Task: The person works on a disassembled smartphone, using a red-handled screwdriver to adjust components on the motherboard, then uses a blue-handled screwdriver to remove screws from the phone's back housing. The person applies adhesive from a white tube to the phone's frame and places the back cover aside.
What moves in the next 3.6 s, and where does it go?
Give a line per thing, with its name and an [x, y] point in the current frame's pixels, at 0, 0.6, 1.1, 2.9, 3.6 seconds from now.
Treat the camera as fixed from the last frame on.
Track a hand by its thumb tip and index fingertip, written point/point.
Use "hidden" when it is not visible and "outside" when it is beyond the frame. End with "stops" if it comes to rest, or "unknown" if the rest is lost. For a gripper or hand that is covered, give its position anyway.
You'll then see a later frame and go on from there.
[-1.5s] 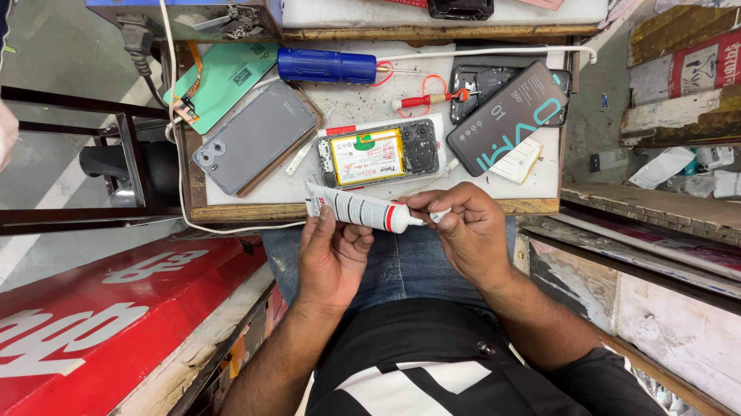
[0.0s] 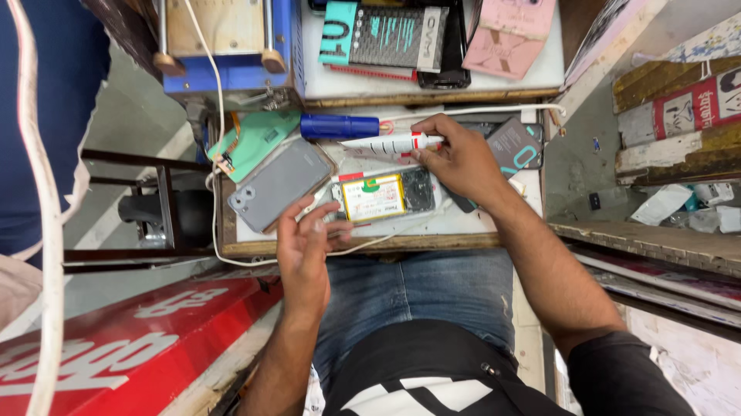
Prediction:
white wiping cloth: hidden hidden outside [290, 279] [307, 261]
left hand: [319, 223]/[314, 201] [356, 249]/[364, 241] [356, 260]/[361, 249] [275, 256]/[281, 258] [302, 244]/[302, 242]
right hand: [419, 155]/[422, 130] [504, 8]/outside [550, 2]/[548, 15] [590, 6]/outside unknown

